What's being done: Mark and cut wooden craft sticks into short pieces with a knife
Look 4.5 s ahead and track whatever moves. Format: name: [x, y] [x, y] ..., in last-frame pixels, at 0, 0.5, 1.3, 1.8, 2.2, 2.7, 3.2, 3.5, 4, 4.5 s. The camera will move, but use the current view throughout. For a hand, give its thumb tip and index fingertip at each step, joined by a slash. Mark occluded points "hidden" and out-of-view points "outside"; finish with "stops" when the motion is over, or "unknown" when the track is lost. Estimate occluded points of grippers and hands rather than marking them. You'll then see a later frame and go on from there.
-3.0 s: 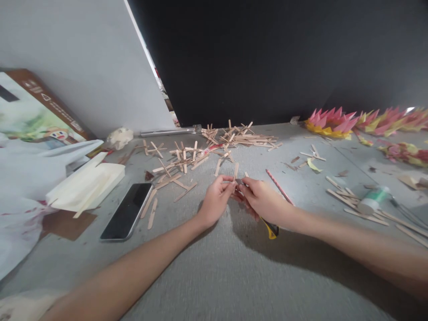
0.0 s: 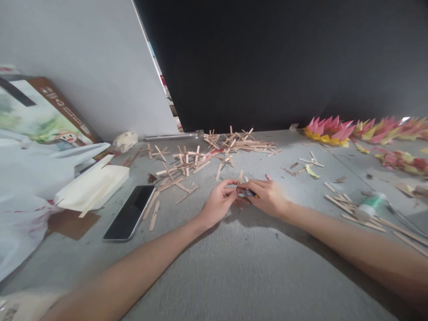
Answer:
yellow and black utility knife: [253, 192] [250, 192] [247, 195] [247, 195] [247, 200] [250, 193] [249, 201] stops
wooden craft stick: [240, 182] [241, 182] [241, 187] [241, 188] [233, 181] [232, 176] [240, 180] [240, 185] [244, 186] [246, 183]
left hand: [244, 189]/[241, 185] [244, 195]/[241, 187] [240, 200]/[235, 184] [239, 199]/[231, 185] [236, 185]/[225, 183] [233, 181]/[229, 178] [238, 186]/[236, 186] [240, 187]/[242, 189] [171, 185]/[176, 185] [165, 185]/[168, 186]
right hand: [249, 191]/[239, 189] [246, 194]/[241, 187] [248, 194]/[242, 188] [246, 195]/[242, 189] [247, 197]/[240, 194] [245, 194]/[241, 184] [244, 185]/[241, 170] [244, 185]/[242, 183] [244, 186]/[244, 188] [244, 186]/[243, 187]

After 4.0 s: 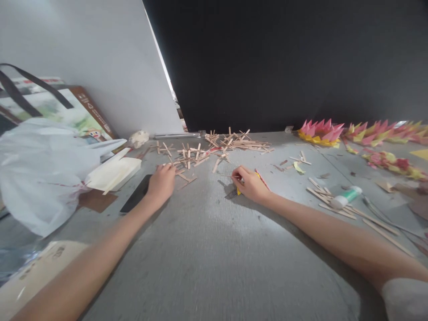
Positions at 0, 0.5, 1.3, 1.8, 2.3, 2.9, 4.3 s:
wooden craft stick: [235, 177] [236, 175] [228, 173] [235, 160] stops
wooden craft stick: [188, 183] [188, 183] [213, 181] [228, 169] [230, 168] [232, 169] [228, 167]
left hand: [174, 175]/[179, 176] [169, 175]/[171, 176] [207, 185]/[206, 189] [229, 174]/[225, 183] [229, 175]/[228, 185] [230, 176]/[232, 185] [224, 172]/[228, 178]
right hand: [235, 177]/[234, 179] [235, 178]/[233, 179] [236, 174]/[234, 174] [242, 163]/[239, 165] stops

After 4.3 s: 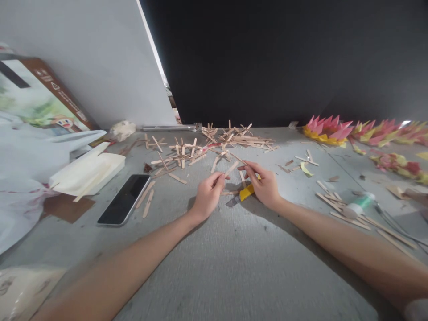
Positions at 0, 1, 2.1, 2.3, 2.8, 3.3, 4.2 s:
yellow and black utility knife: [246, 193] [249, 201] [252, 197] [251, 198] stops
wooden craft stick: [237, 159] [231, 168] [236, 158] [233, 158] [228, 170] [230, 177] [226, 176]
wooden craft stick: [231, 169] [214, 166] [232, 171] [231, 172] [231, 172] [218, 167] [212, 168]
left hand: [226, 175]/[230, 182] [212, 173]/[211, 167] [226, 174]/[226, 180] [226, 175]/[226, 180] [227, 175]/[227, 181] [220, 170]/[219, 175] [207, 167]/[207, 174]
right hand: [247, 169]/[241, 164] [235, 185]/[238, 183] [244, 164]/[239, 166] [242, 166]/[237, 168] [237, 175]/[231, 178] [238, 171]/[231, 170] [237, 176]/[235, 179]

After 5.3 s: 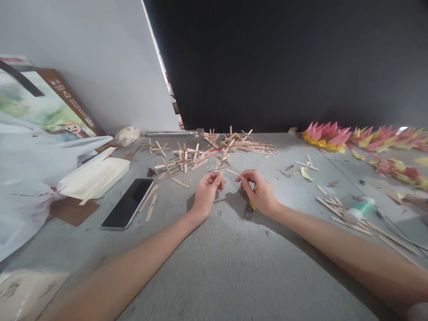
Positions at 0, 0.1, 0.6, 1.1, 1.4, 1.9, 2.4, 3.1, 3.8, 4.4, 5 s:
wooden craft stick: [220, 169] [222, 169] [227, 170] [230, 172] [231, 173] [230, 174] [233, 174] stops
left hand: [223, 175]/[221, 180] [225, 176]/[223, 181] [230, 180]/[226, 184] [231, 183]/[228, 187] [233, 183]/[229, 187] [232, 183]/[229, 187] [234, 185]/[233, 187] [234, 183]/[233, 183] [233, 183]/[230, 179] stops
right hand: [242, 181]/[241, 179] [244, 179]/[242, 178] [250, 179]/[250, 178] [249, 179]/[248, 179] [248, 181]/[247, 180] [245, 183]/[243, 180] stops

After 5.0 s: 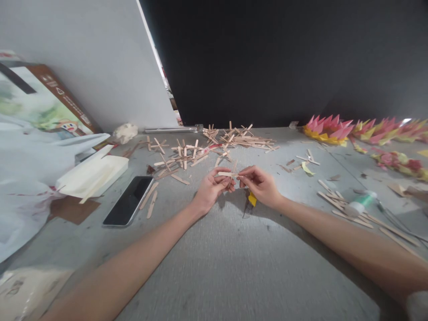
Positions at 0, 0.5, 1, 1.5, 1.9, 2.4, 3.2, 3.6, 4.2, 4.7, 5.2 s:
wooden craft stick: [229, 174] [230, 174] [230, 174] [231, 174] [234, 184] [232, 180] stops
left hand: [233, 180]/[230, 173] [234, 181]/[231, 173] [234, 181]/[230, 172] [234, 180]/[230, 172] [236, 183]/[234, 180] [240, 185]/[233, 176] [238, 182]/[239, 181] [235, 180]/[238, 184] stops

